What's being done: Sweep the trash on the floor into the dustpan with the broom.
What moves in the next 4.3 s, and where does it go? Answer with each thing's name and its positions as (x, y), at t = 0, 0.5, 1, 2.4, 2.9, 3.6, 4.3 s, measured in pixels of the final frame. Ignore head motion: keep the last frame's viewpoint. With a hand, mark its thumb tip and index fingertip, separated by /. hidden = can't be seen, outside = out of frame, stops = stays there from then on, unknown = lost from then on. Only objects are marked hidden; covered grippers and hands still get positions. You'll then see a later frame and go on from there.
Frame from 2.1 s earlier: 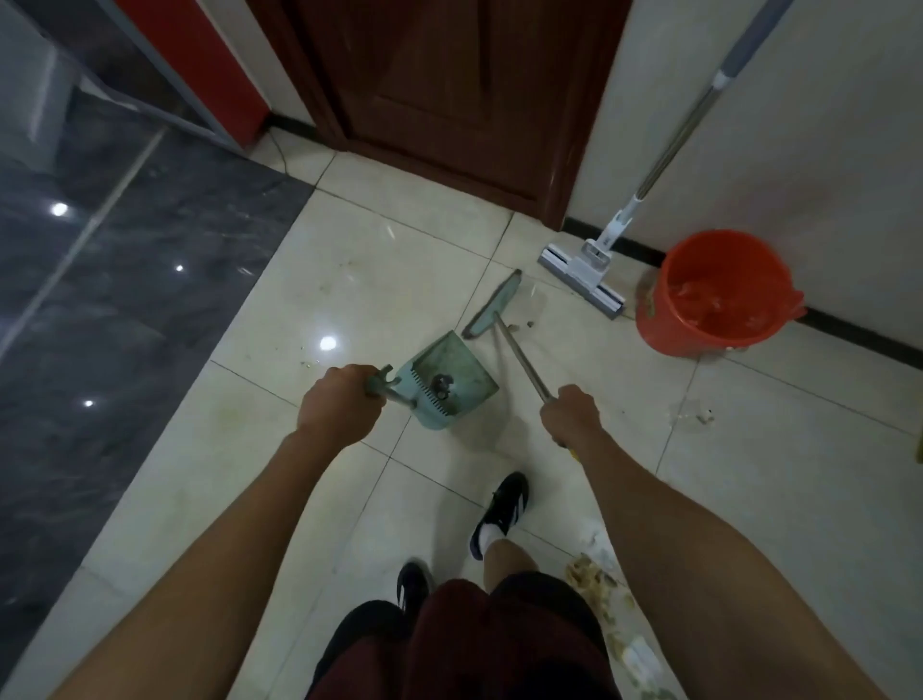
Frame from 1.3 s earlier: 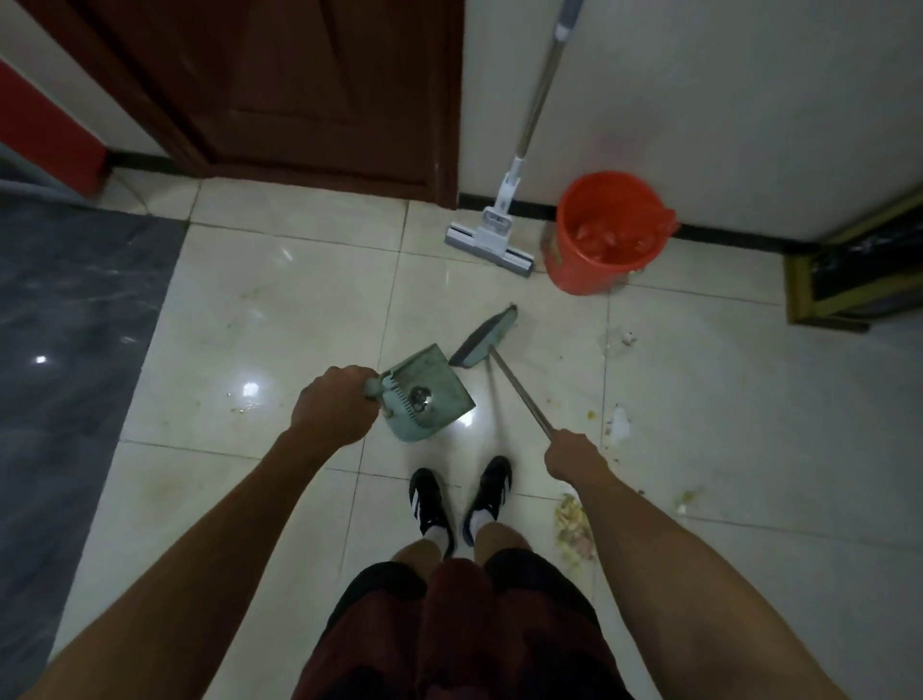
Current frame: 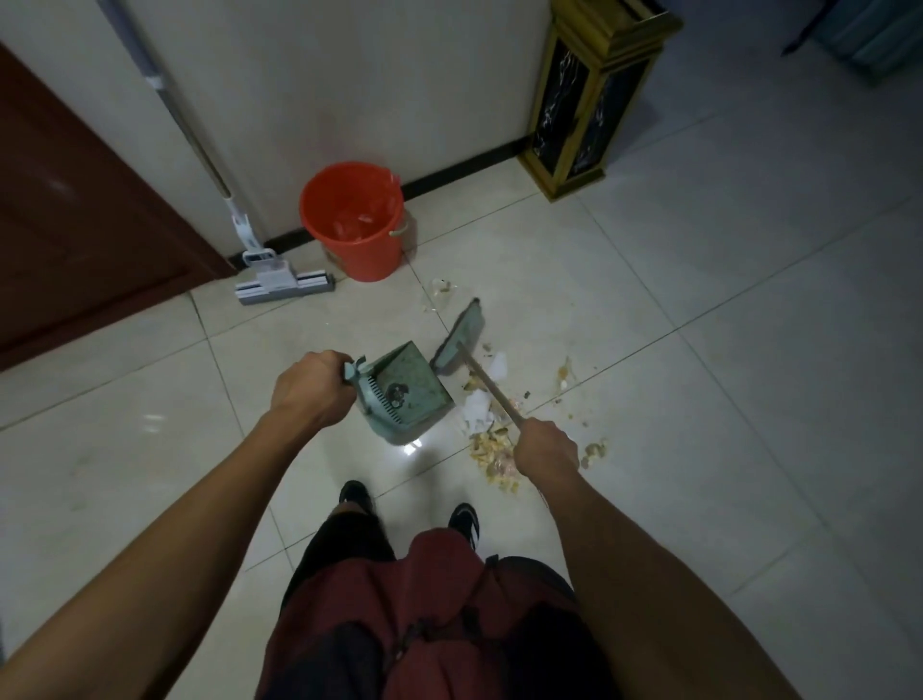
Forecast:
green long-handled dustpan: (402, 393) (326, 295) (299, 251) (408, 361) (452, 236) (493, 218) (473, 287)
green broom with yellow handle tip: (482, 375) (404, 270) (370, 231) (503, 406) (529, 280) (553, 254) (511, 378)
left hand: (349, 383)/(355, 378) (280, 295)/(283, 298) (252, 256)/(258, 257) (359, 320)/(356, 325) (413, 213)/(414, 216) (457, 196)/(458, 199) (436, 253)/(437, 254)
right hand: (532, 440)/(528, 434) (451, 327)/(451, 331) (397, 280)/(402, 282) (507, 487)/(514, 484) (524, 345)/(525, 348) (530, 313)/(535, 316) (454, 424)/(462, 430)

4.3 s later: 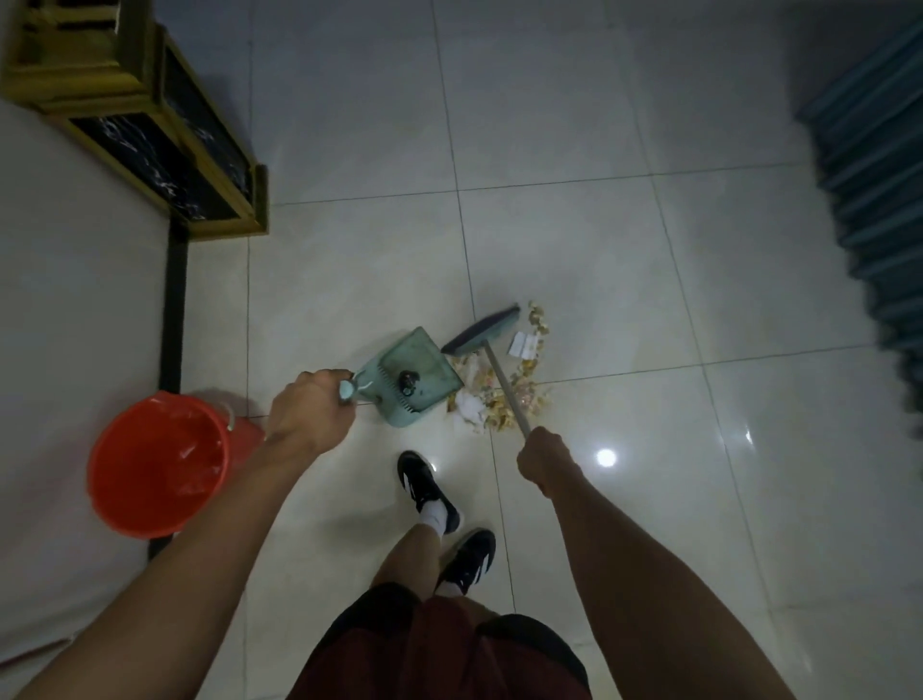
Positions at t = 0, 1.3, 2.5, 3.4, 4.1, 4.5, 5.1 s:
green long-handled dustpan: (410, 378) (425, 258) (386, 447) (365, 455) (382, 449) (395, 446) (374, 464)
green broom with yellow handle tip: (500, 375) (526, 294) (510, 453) (538, 412) (559, 464) (507, 465) (429, 495)
pile of paper and food scraps: (493, 394) (493, 394) (493, 394) (493, 394) (493, 394) (467, 416) (395, 446)
left hand: (348, 404)/(354, 404) (363, 267)/(372, 268) (309, 462)/(319, 463) (295, 462)/(298, 465) (318, 454)/(323, 457) (336, 448)/(343, 446) (329, 456)/(337, 455)
right hand: (530, 453)/(534, 446) (526, 353)/(528, 360) (515, 552)/(519, 534) (526, 512)/(534, 498) (550, 527)/(553, 533) (499, 551)/(504, 541) (441, 600)/(445, 582)

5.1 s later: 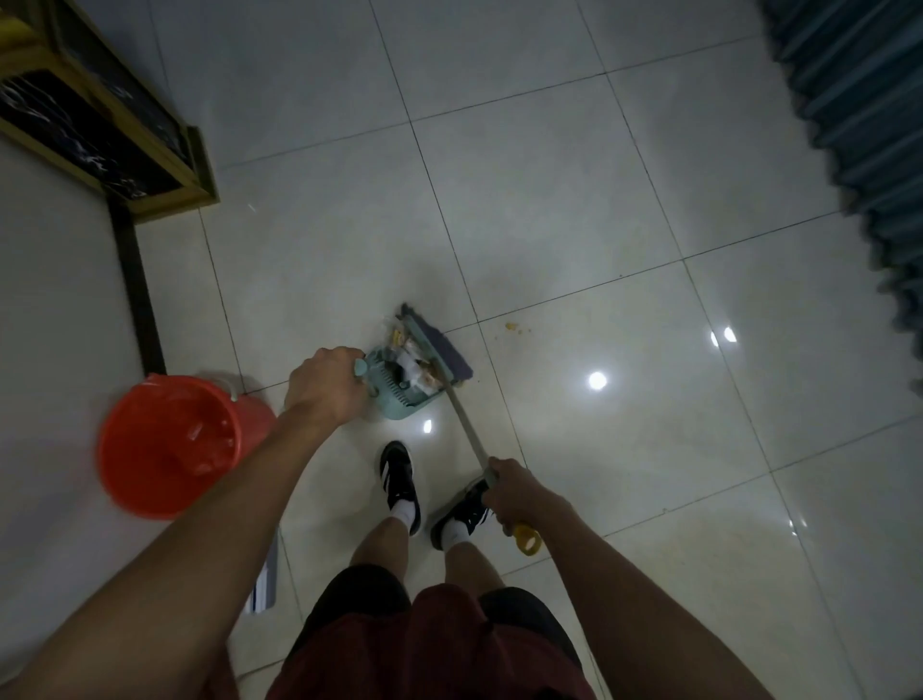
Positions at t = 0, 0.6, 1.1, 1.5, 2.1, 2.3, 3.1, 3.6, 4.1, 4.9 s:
green long-handled dustpan: (401, 380) (372, 390) (331, 398) (284, 403) (261, 414) (289, 419) (395, 454) (391, 448) (394, 431) (382, 443)
green broom with yellow handle tip: (457, 407) (445, 414) (419, 363) (360, 334) (343, 357) (377, 375) (503, 437) (539, 382) (537, 394) (440, 455)
pile of paper and food scraps: (414, 367) (382, 378) (328, 390) (280, 396) (255, 407) (285, 411) (394, 446) (391, 439) (395, 424) (383, 439)
left hand: (355, 379)/(362, 378) (326, 390)/(330, 385) (268, 400)/(270, 402) (208, 417)/(216, 427) (194, 424)/(198, 442) (223, 432)/(228, 445) (326, 461)/(332, 467) (325, 455)/(328, 460) (327, 438)/(330, 446) (320, 450)/(325, 457)
right hand: (489, 495)/(489, 482) (495, 499)/(496, 462) (472, 449)/(470, 418) (402, 402)/(399, 392) (385, 399)/(393, 388) (419, 422)/(414, 429) (541, 501)/(534, 507) (566, 463)/(563, 462) (562, 461)/(563, 460) (486, 536)/(489, 534)

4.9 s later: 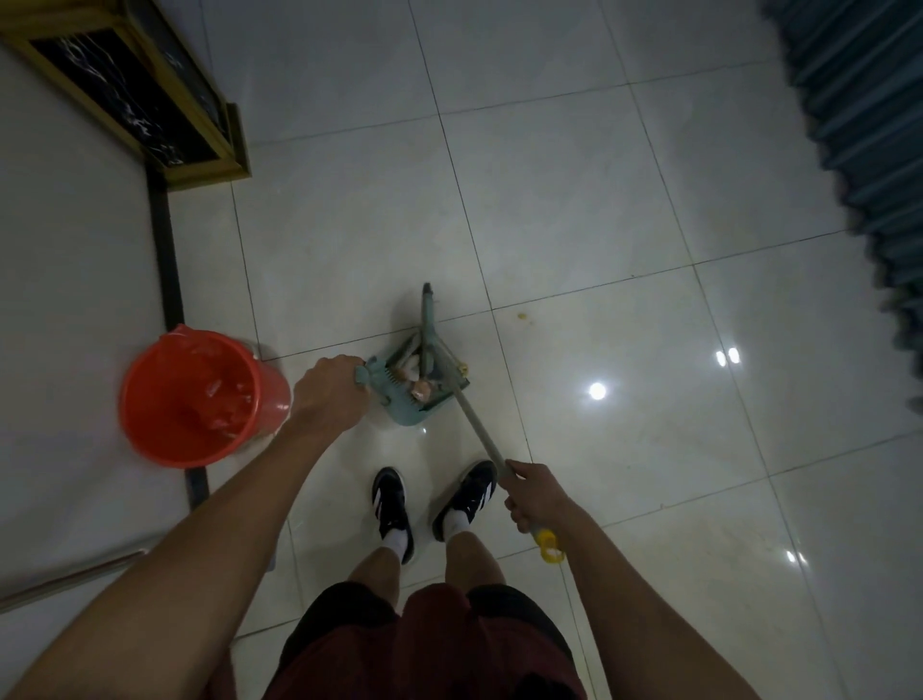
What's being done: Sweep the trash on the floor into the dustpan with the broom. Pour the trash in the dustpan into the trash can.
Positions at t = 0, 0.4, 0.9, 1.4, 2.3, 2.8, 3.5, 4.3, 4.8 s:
green long-handled dustpan: (412, 381) (371, 394) (371, 395) (360, 392) (325, 296) (262, 270) (309, 295) (217, 442) (198, 489)
green broom with yellow handle tip: (463, 403) (466, 383) (451, 401) (427, 387) (414, 258) (361, 226) (371, 222) (330, 291) (346, 317)
pile of paper and food scraps: (414, 377) (367, 384) (371, 385) (362, 388) (318, 287) (250, 263) (296, 287) (192, 442) (181, 486)
left hand: (355, 381)/(359, 388) (313, 394)/(320, 394) (313, 399)/(317, 401) (305, 400)/(306, 408) (240, 318)/(247, 338) (189, 316)/(199, 327) (227, 425)/(223, 433) (164, 605)/(163, 592) (266, 556)/(228, 536)
right hand: (504, 477)/(505, 480) (521, 472)/(523, 456) (485, 473)/(482, 472) (484, 455)/(482, 455) (473, 322)/(471, 328) (434, 271)/(438, 280) (447, 239)/(454, 253) (419, 288)/(421, 299) (425, 312)/(428, 320)

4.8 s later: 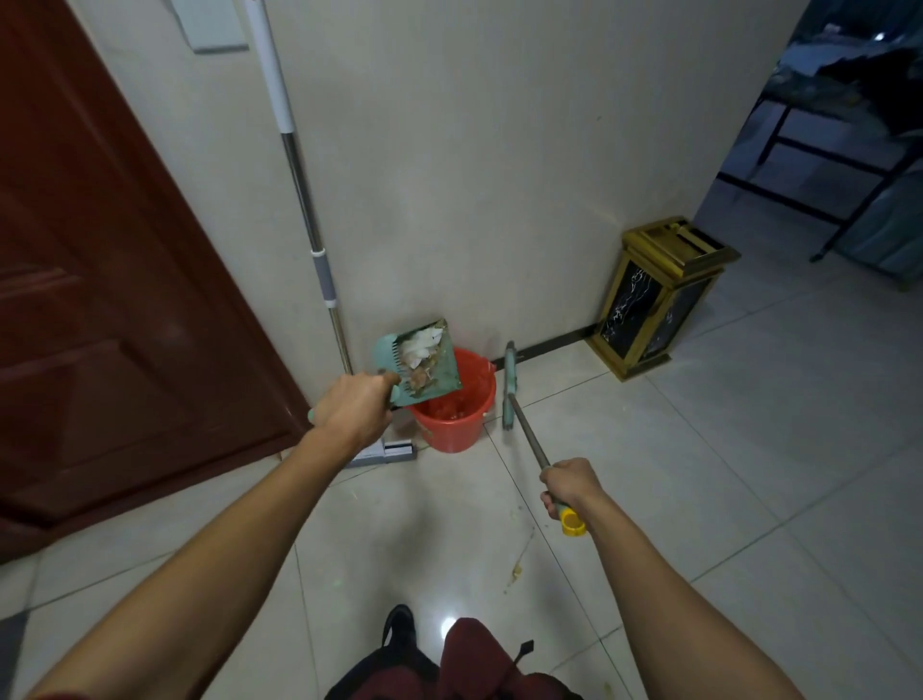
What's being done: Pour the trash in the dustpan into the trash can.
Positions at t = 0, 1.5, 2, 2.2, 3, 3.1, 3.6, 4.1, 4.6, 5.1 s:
green long-handled dustpan: (418, 364) (451, 379) (453, 375) (452, 383) (456, 388) (454, 390) (418, 431) (380, 573) (474, 608) (516, 595)
green broom with yellow handle tip: (526, 427) (545, 453) (546, 457) (544, 460) (543, 465) (543, 466) (533, 486) (527, 577) (588, 570) (595, 525)
pile of paper and food scraps: (420, 357) (449, 391) (445, 393) (449, 416) hidden hidden hidden hidden (449, 430) (449, 430)
left hand: (387, 400)/(395, 383) (448, 434)/(443, 429) (444, 453)/(441, 452) (444, 456)/(442, 452) (451, 444)/(445, 442) (442, 437)/(438, 434) (390, 456)/(398, 438) (339, 620)/(340, 603) (438, 639)/(432, 632) (477, 629)/(470, 629)
right hand: (549, 483)/(544, 488) (568, 516)/(561, 523) (566, 519)/(558, 525) (565, 522)/(560, 527) (568, 527)/(563, 532) (569, 529)/(565, 536) (555, 557)/(557, 559) (569, 666)/(564, 675) (631, 663)/(635, 663) (641, 588)/(636, 580)

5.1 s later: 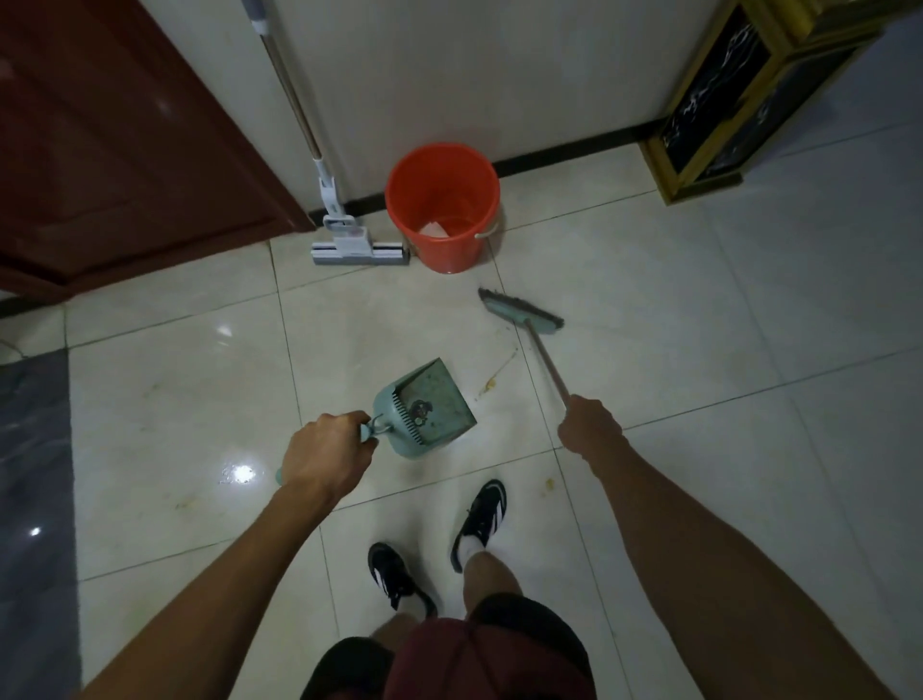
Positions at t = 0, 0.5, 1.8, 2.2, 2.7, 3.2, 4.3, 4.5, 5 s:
green long-handled dustpan: (424, 410) (387, 478) (362, 611) (406, 635) outside outside (472, 656) (457, 662) (423, 658)
green broom with yellow handle tip: (545, 357) (499, 450) (443, 536) (500, 591) (545, 699) (603, 699) (519, 677) (515, 677) (517, 631)
left hand: (372, 434)/(367, 432) (333, 507)/(330, 506) (305, 642)/(296, 636) (349, 654)/(340, 643) outside/(389, 684) (418, 694)/(408, 681) (443, 625)/(434, 610) (417, 625)/(410, 612) (378, 646)/(370, 633)
right hand: (572, 424)/(572, 415) (540, 539)/(539, 524) (473, 620)/(471, 603) (537, 693)/(531, 676) outside outside outside outside outside

